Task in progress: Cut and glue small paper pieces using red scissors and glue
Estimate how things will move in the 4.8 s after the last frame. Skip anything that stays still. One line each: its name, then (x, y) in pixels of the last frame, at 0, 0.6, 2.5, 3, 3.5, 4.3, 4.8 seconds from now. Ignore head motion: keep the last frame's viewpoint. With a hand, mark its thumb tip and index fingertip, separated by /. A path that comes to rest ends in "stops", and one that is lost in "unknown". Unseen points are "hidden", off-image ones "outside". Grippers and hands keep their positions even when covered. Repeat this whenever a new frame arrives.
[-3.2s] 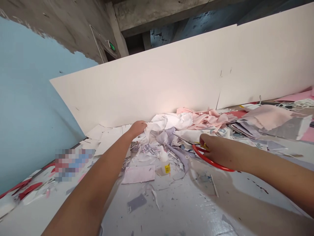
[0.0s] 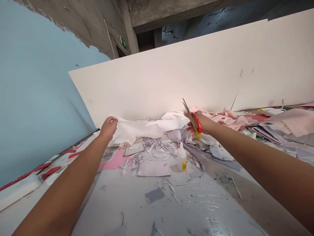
red and yellow scissors: (193, 120) (185, 122) hidden hidden hidden (169, 116) (179, 110)
large white fabric piece: (143, 129) (155, 133) (160, 128) (159, 133) (152, 134) (147, 140) (146, 137)
left hand: (118, 121)/(116, 121) (147, 138)/(153, 137) (157, 135)/(158, 133) (162, 134)/(166, 116) (153, 130)/(153, 127) (149, 137)/(147, 137) (146, 133)/(145, 130)
right hand: (182, 112)/(188, 115) (176, 117)/(183, 119) unknown

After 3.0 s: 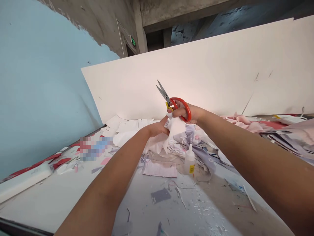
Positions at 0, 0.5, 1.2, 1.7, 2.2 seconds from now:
red and yellow scissors: hidden hidden (179, 117) (190, 112) (168, 154)
large white fabric piece: (167, 133) (160, 134) (154, 139) (153, 137) (144, 139)
left hand: (171, 135)/(174, 117) (161, 130)/(161, 127) (156, 137)/(154, 136) (154, 132)/(152, 129) (147, 127)/(145, 124)

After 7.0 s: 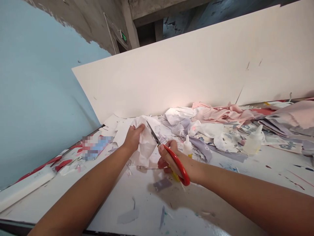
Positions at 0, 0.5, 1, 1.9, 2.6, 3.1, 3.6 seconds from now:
red and yellow scissors: hidden (184, 147) (214, 121) hidden (202, 136) (197, 135) (197, 135)
large white fabric piece: (146, 141) (139, 141) (145, 132) (151, 138) (144, 146) (142, 142) (144, 144)
left hand: (146, 124)/(144, 125) (137, 122)/(142, 123) (140, 116)/(148, 114) (148, 118)/(156, 117) (142, 129)/(136, 129) (153, 148)/(152, 149) (147, 148)/(144, 150)

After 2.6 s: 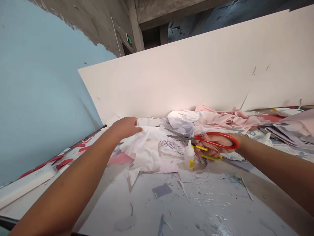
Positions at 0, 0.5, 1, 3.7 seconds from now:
red and yellow scissors: (205, 142) (200, 141) (200, 141) (201, 106)
large white fabric piece: (145, 149) (143, 145) (145, 148) (188, 128)
left hand: (143, 132)/(137, 132) (154, 151)/(153, 153) (147, 152)/(145, 153) (169, 135)/(164, 130)
right hand: (202, 134)/(204, 150) (194, 133)/(198, 151) (194, 133)/(200, 145) (197, 105)/(200, 103)

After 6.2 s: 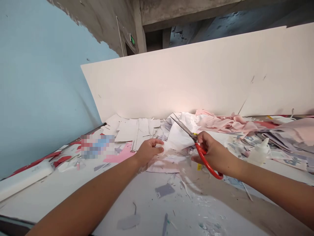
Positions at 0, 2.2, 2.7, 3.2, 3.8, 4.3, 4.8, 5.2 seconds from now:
red and yellow scissors: (198, 147) hidden (191, 121) (180, 107) (190, 134) (209, 182) (192, 177) (188, 173)
large white fabric piece: (181, 133) (178, 130) (171, 126) (173, 128) (183, 131) stops
left hand: (164, 149)/(163, 144) (162, 141)/(162, 133) (156, 135)/(156, 127) (160, 142)/(158, 135) (160, 144)/(161, 138) (162, 142)/(160, 136) stops

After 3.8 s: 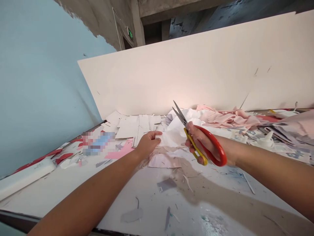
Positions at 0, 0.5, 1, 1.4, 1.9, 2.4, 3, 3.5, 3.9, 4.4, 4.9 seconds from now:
red and yellow scissors: (193, 129) (213, 177) (195, 171) (191, 168) (191, 169) (190, 167) (189, 168) (188, 168) (188, 170) (188, 168) (191, 165)

